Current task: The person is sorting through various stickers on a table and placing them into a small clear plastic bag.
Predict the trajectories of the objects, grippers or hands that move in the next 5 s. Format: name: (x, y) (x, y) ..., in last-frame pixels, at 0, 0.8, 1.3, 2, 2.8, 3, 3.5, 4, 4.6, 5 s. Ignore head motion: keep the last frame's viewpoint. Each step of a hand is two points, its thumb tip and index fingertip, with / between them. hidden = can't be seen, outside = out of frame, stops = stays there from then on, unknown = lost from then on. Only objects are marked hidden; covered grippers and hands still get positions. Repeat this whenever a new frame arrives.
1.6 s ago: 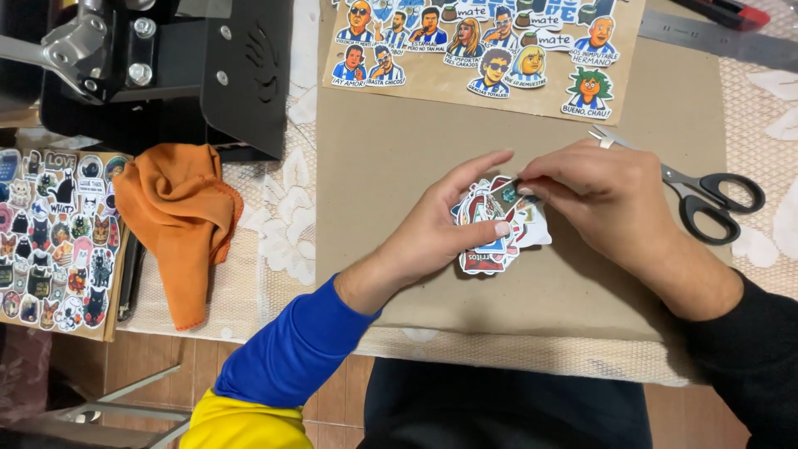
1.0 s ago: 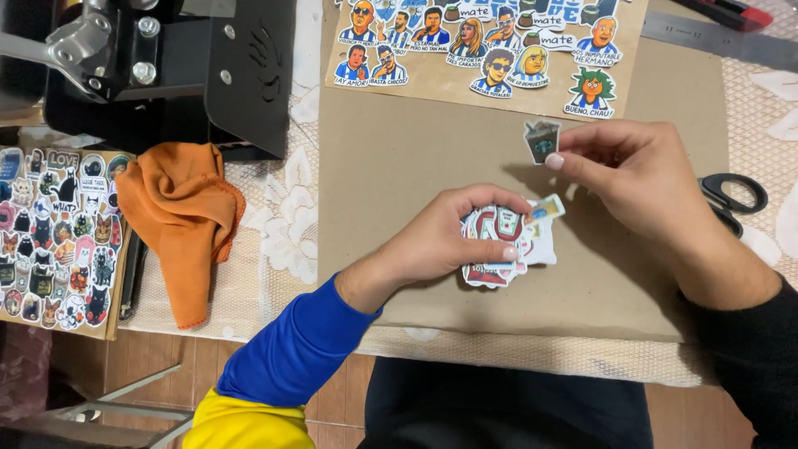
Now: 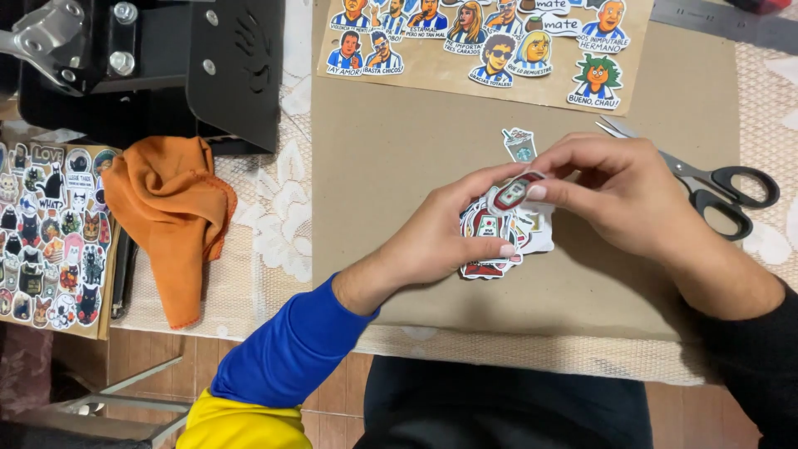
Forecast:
stack of assorted stickers: (501, 234) (511, 251) (490, 239) (466, 236) (481, 328) (481, 329) (482, 327) (484, 314) (489, 251) (508, 240)
Starbucks cup sticker: (519, 146) (519, 146) (519, 146) (519, 146) (516, 150) (516, 151) (491, 148) (491, 140) (470, 157) (470, 157)
ketchup bottle sticker: (515, 192) (544, 188) (558, 183) (612, 219) (609, 227) stops
long rectangular sticker: (544, 205) (534, 215) (516, 188) (504, 193) (542, 329) (543, 331) (543, 331) (545, 308) (531, 213) (615, 194)
ketchup bottle sticker: (486, 226) (497, 230) (473, 218) (450, 216) hidden hidden hidden hidden (479, 232) (498, 231)
left hand: (514, 251)/(525, 164) (534, 242)/(534, 225) (509, 219)/(497, 223) (493, 227)/(481, 225) (508, 341)/(505, 330) (507, 342)/(506, 331) (507, 341)/(505, 331) (511, 326)/(513, 316) (516, 246)/(509, 242) (520, 252)/(526, 222)
right hand: (532, 191)/(527, 175) (555, 209)/(564, 211) (584, 184)/(580, 197) (626, 210)/(653, 210) (531, 169)/(520, 130) (529, 168)/(524, 143) (518, 167)/(507, 147) (500, 207)/(473, 159) (555, 212)/(547, 180) (614, 169)/(621, 142)

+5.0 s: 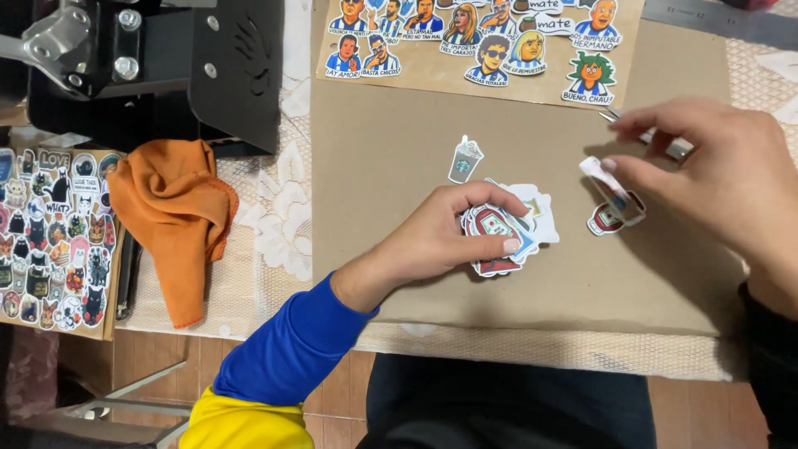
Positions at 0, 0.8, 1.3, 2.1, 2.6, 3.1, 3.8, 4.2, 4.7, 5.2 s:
stack of assorted stickers: (504, 234) (500, 218) (496, 219) (496, 207) (504, 219) (503, 210) (499, 203) (500, 199) (513, 244) (511, 245)
ketchup bottle sticker: (494, 226) (509, 196) (520, 186) (554, 218) (554, 218) (554, 218) (554, 218) (554, 218) hidden hidden
white-backed sticker: hidden hidden hidden (539, 175) (557, 188) (581, 165) hidden hidden (560, 193) (560, 193)
cherry sticker: hidden hidden hidden hidden hidden hidden hidden (538, 178) (577, 120) (557, 57)
cookie sticker: hidden (488, 213) (478, 208) (477, 197) (485, 200) (477, 199) (475, 198) (478, 198) (499, 225) (499, 226)
left hand: (515, 246)/(522, 217) (511, 240)/(520, 178) (508, 227)/(514, 181) (500, 212)/(509, 166) (507, 215)/(516, 165) (495, 221)/(508, 158) (494, 218)/(501, 155) (495, 217)/(496, 160) (502, 252)/(533, 208) (499, 253)/(530, 207)
right hand: (607, 163)/(613, 136) (545, 217)/(545, 205) (565, 193)/(566, 187) (555, 207)/(569, 185) (542, 211)/(541, 164) (584, 162)/(579, 130) (532, 229)/(546, 201) (555, 188)/(561, 189) (596, 107)/(605, 79) (564, 44)/(567, 39)

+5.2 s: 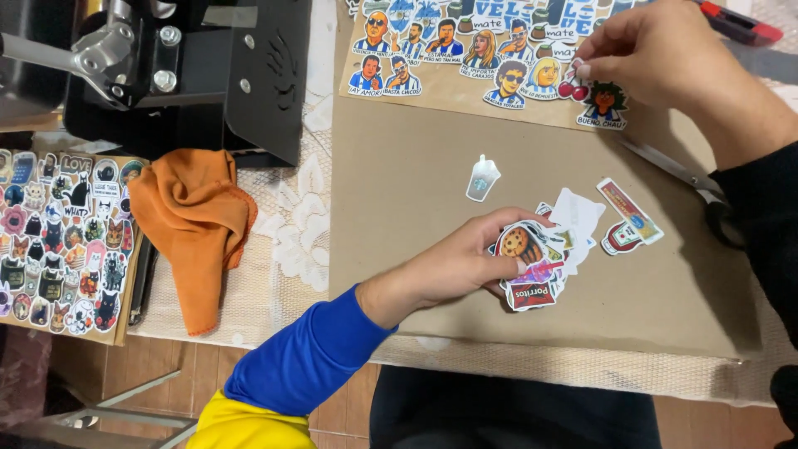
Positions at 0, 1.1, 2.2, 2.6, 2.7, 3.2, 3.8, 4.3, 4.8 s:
cookie sticker: (519, 243) (519, 235) (559, 145) (430, 72) stops
red soda can sticker: hidden hidden (527, 244) (524, 240) (525, 239) (523, 228) (528, 239) (530, 222) (544, 205)
left hand: (518, 270)/(548, 226) (539, 262)/(550, 225) (535, 268)/(551, 229) (531, 267)/(551, 227) (532, 266)/(551, 226) (534, 256)/(550, 220) (537, 272)/(545, 217) (539, 264)/(548, 224) (536, 258)/(545, 220)
right hand: (581, 72)/(584, 67) (545, 241)/(518, 212) (570, 144)/(573, 149) (436, 72)/(446, 96) (440, 73)/(447, 95) (483, 69)/(523, 92) (543, 228)/(548, 219) (550, 207)/(555, 205) (568, 197)/(571, 194)

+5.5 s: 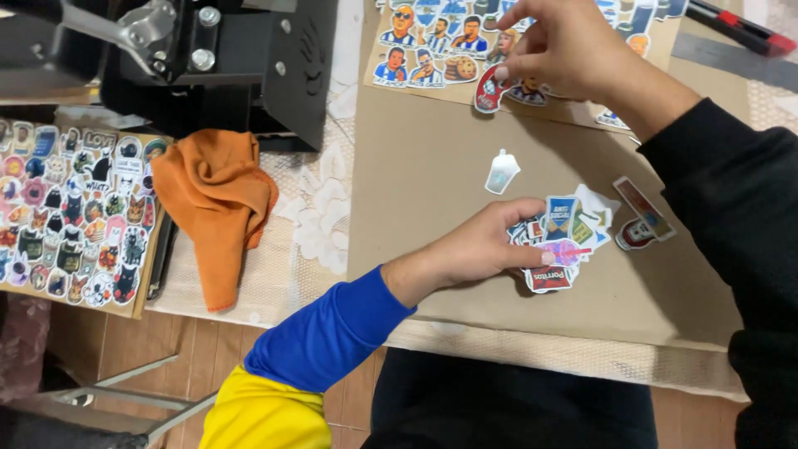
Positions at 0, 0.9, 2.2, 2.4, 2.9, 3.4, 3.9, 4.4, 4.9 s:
stack of assorted stickers: (549, 247) (549, 250) (554, 242) (553, 252) (547, 252) (554, 229) (575, 222) (647, 173) (590, 211)
blue Anti Social sticker: (560, 216) (559, 220) (573, 212) (585, 223) (614, 201) hidden hidden hidden hidden
green and yellow sticker: (583, 227) (582, 231) (601, 219) (617, 220) (602, 211) (612, 216) (625, 223) (639, 231) (639, 231)
left hand: (552, 261)/(563, 229) (551, 260)/(562, 234) (560, 235)/(558, 245) (564, 247)/(551, 259) (553, 234)/(562, 225) (562, 228)/(558, 168) (541, 208)/(550, 193) (535, 210)/(537, 191) (539, 215)/(549, 190)
right hand: (500, 80)/(505, 43) (569, 50)/(588, 13) (614, 228)/(617, 195) (589, 232)/(599, 195) (622, 195)/(612, 174) (573, 249)/(583, 184) (579, 228)/(581, 211) (648, 174)/(648, 158) (590, 211)/(591, 205)

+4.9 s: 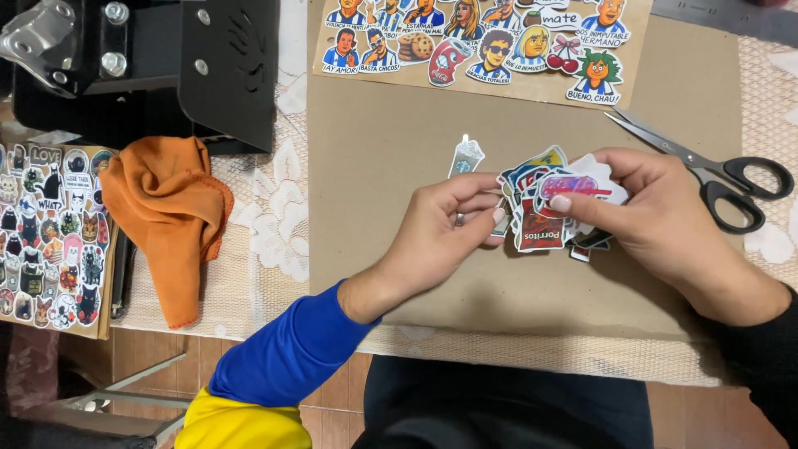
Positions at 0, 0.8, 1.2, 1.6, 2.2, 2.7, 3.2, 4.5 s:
stack of assorted stickers: (556, 202) (559, 265) (553, 257) (563, 242) (565, 225) (573, 186) (674, 139) (760, 166)
gray drinking glass sticker: (496, 222) (489, 163) (645, 0) (634, 2) outside stops
pink drink cup sticker: hidden hidden hidden hidden hidden (520, 181) (478, 230) (478, 232)
left hand: (499, 211)/(511, 181) (490, 151)/(483, 141) outside outside outside (522, 179)/(536, 153) (481, 214)/(476, 204) (454, 133)/(459, 114)
right hand: (555, 203)/(557, 195) (558, 266)/(551, 258) (553, 257)/(549, 246) (558, 245)/(555, 235) (569, 223)/(563, 204) (575, 187)/(577, 175) (680, 143)/(680, 122) (757, 158)/(763, 137)

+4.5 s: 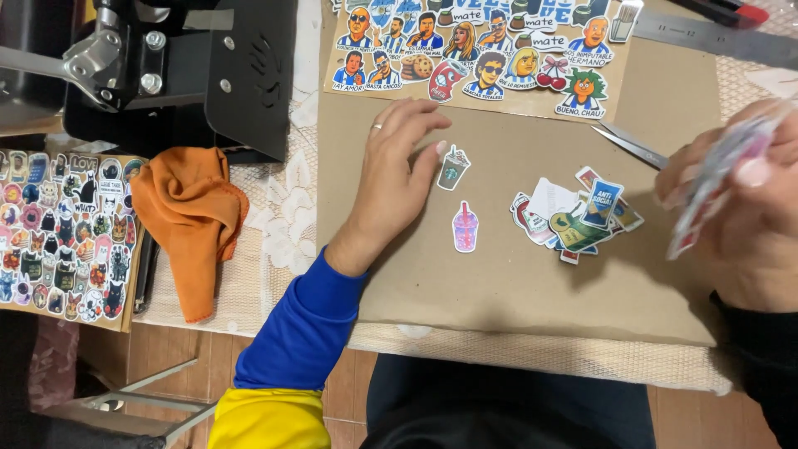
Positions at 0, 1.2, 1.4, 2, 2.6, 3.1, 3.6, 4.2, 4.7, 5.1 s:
stack of assorted stickers: (721, 177) (540, 211) (544, 213) (568, 199) (517, 191) (543, 188) (558, 196) (561, 206) (552, 211) (552, 215)
blue and yellow sticker: hidden (521, 177) (508, 174) (479, 184) hidden hidden hidden (481, 203) stops
gray and brown striped sticker: hidden hidden hidden hidden hidden (499, 167) (503, 172) (504, 175) stops
left hand: (445, 147)/(450, 130) (502, 197)/(511, 173) (502, 196)/(496, 173) (501, 185)/(482, 124) (514, 202)/(514, 174) (505, 196)/(510, 192) (496, 178)/(504, 178) (481, 172)/(483, 156) (480, 178)/(476, 174) (474, 175)/(470, 171)
right hand: (716, 169)/(723, 151) (544, 213)/(545, 188) (546, 215)/(548, 186) (567, 193)/(568, 165) (542, 199)/(552, 160) (537, 199)/(542, 180) (538, 202)/(546, 196) (541, 219)/(540, 199) (544, 230)/(539, 177) (542, 233)/(532, 197)

